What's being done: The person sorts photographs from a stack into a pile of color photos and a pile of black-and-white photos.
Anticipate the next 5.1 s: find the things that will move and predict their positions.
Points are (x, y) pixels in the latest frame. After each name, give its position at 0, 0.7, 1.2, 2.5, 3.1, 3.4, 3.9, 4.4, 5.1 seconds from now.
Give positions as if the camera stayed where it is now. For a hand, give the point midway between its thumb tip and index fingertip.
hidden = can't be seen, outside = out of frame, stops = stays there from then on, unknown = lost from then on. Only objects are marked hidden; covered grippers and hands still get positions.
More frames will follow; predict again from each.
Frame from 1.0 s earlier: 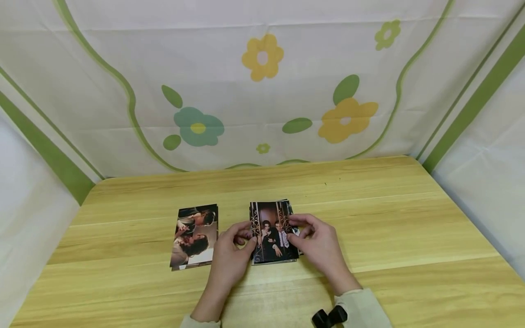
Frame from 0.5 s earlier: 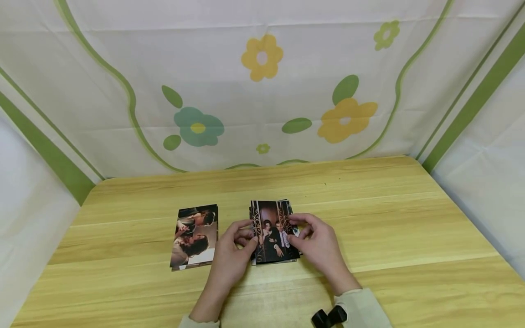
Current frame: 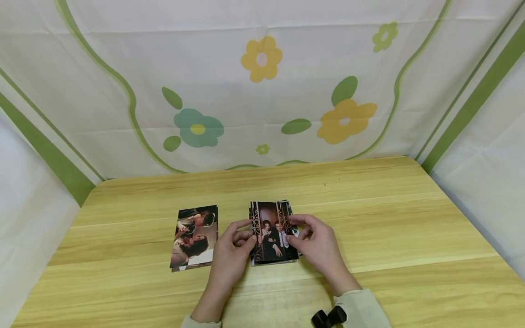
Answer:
photo of two men in suits between lattice columns: (272, 231) (273, 233) (271, 229) (267, 218) (265, 216) stops
left hand: (254, 231) (255, 233) (253, 230) (243, 220) (241, 219) stops
right hand: (289, 231) (289, 232) (289, 227) (286, 218) stops

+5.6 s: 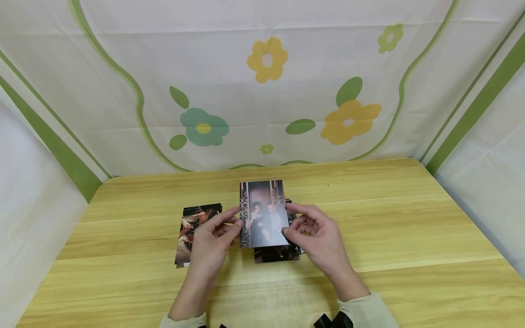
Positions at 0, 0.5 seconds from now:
photo of two men in suits between lattice columns: (263, 213) (236, 223)
left hand: (240, 217) (212, 227)
right hand: (285, 221) (255, 233)

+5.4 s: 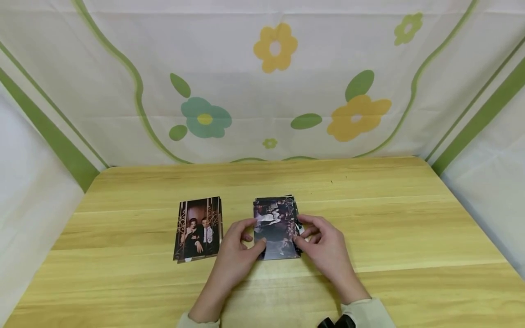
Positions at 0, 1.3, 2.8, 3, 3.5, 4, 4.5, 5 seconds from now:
photo of figures in white and black among pink flowers: (276, 230) (276, 229) (277, 226) (277, 225) (278, 229) (276, 227) (274, 217) (274, 213)
left hand: (262, 233) (259, 229) (260, 228) (258, 229) (262, 232) (259, 229) (253, 225) (250, 221)
right hand: (296, 230) (295, 231) (296, 231) (295, 231) (295, 231) (296, 228) (295, 220) (297, 216)

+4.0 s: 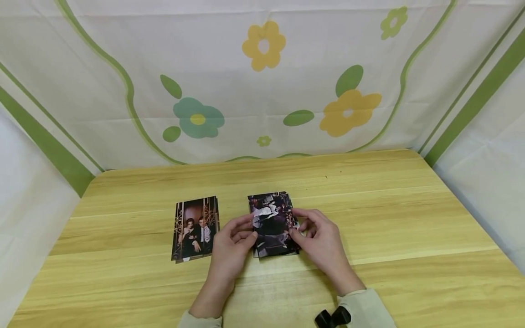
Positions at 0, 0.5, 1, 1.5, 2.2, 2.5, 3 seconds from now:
photo of figures in white and black among pink flowers: (272, 224) (269, 214) stops
left hand: (255, 227) (249, 222) (245, 219) stops
right hand: (291, 224) (290, 216) stops

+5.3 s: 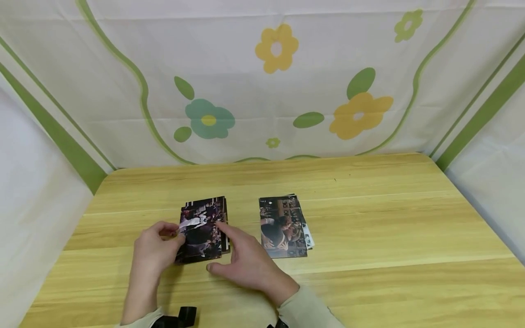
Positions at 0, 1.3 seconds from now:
left hand: (179, 233) (244, 225)
right hand: (209, 245) (311, 208)

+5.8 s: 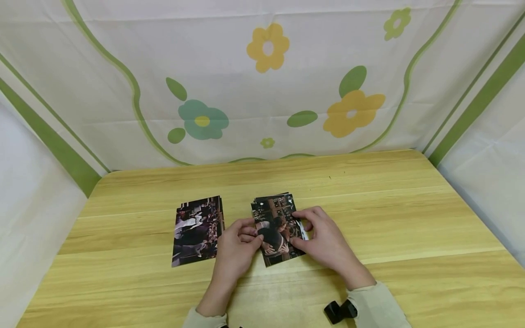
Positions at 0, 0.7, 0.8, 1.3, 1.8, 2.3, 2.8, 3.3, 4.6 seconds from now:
photo of an embrace in a warm brown interior: (277, 231) (277, 229) (277, 229) (271, 222) (270, 217) stops
left hand: (259, 232) (258, 230) (257, 230) (253, 224) (245, 215) stops
right hand: (293, 230) (292, 228) (292, 228) (292, 220) stops

